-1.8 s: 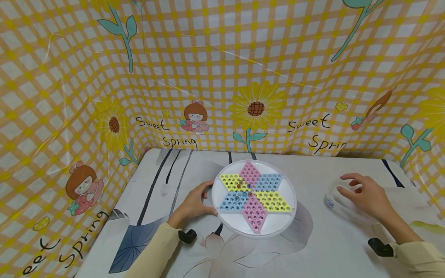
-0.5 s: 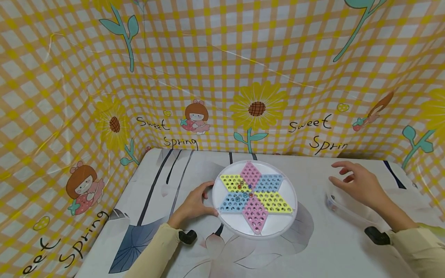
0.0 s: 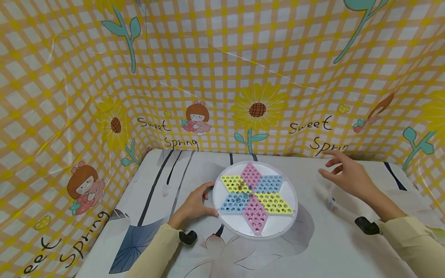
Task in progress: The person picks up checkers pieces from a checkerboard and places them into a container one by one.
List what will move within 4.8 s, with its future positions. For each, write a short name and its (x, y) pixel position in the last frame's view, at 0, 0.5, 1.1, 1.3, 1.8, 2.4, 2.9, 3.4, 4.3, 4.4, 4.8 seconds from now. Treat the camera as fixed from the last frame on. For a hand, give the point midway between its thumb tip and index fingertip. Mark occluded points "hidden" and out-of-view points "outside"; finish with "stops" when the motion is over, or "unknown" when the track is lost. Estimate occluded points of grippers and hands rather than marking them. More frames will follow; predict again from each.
right hand: (330, 162) (310, 157) (292, 159) (286, 161) (275, 166) (265, 173) (261, 182) (260, 188) stops

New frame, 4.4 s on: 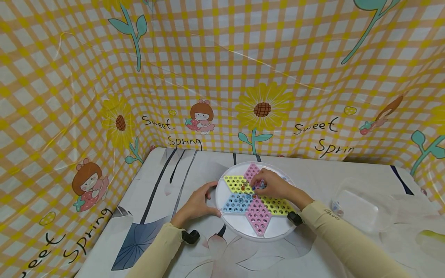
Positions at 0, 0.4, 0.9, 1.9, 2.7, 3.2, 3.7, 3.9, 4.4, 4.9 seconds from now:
blue glass marble: (253, 188) (254, 187) (253, 182) (258, 169) (269, 168) (298, 170) (334, 177) (344, 180) (351, 183) (349, 189)
right hand: (264, 189) (265, 189) (265, 183) (269, 170) (279, 169) (307, 172) (342, 178) (352, 181) (360, 184) (357, 189)

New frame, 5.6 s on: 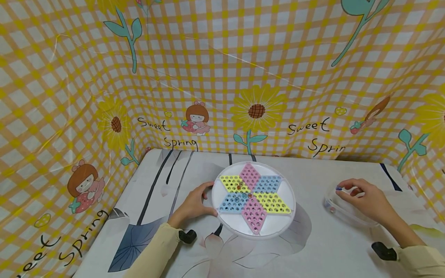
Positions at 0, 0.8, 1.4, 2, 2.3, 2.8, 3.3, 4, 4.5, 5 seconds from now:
blue glass marble: (339, 188) hidden hidden (359, 223) stops
right hand: (346, 189) (346, 185) (345, 183) (336, 174) (330, 171) (319, 169) (307, 168) (287, 166) (276, 169) (263, 178)

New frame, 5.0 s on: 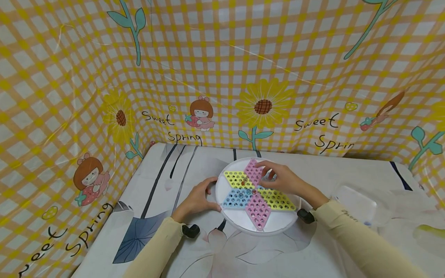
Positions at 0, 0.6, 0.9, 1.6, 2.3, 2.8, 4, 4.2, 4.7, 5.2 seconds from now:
red glass marble: (254, 192) (254, 192) (254, 192) (254, 191) (254, 190) (254, 185) (254, 176) (258, 175) (275, 173) (305, 174)
right hand: (268, 175) (263, 184) (264, 190) (265, 192) (265, 191) (266, 184) (265, 177) (268, 176) (284, 174) (313, 175)

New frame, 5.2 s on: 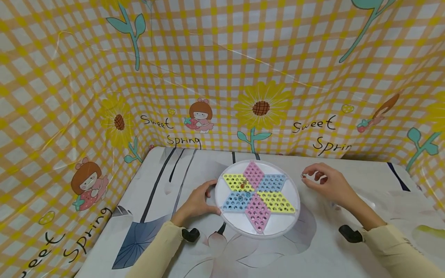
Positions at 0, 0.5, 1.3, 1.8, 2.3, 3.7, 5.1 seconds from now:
red glass marble: (304, 175) (333, 183) (348, 185) (348, 186) (345, 188) (337, 194) (337, 194)
right hand: (312, 177) (343, 183) (357, 185) (356, 187) (351, 189) (348, 178) (306, 160)

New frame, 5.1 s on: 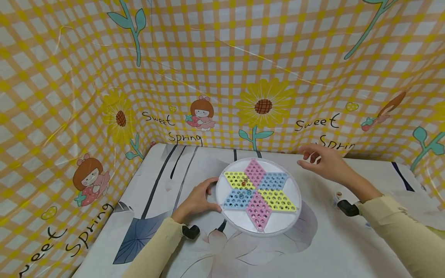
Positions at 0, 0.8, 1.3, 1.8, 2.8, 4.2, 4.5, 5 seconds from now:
clear yellowish glass marble: (246, 180) (246, 180) (246, 180) (246, 180) (246, 179) (247, 174) (248, 171) (250, 168)
right hand: (308, 159) (281, 161) (268, 164) (259, 169) (257, 180) (258, 175) (259, 172) (261, 170)

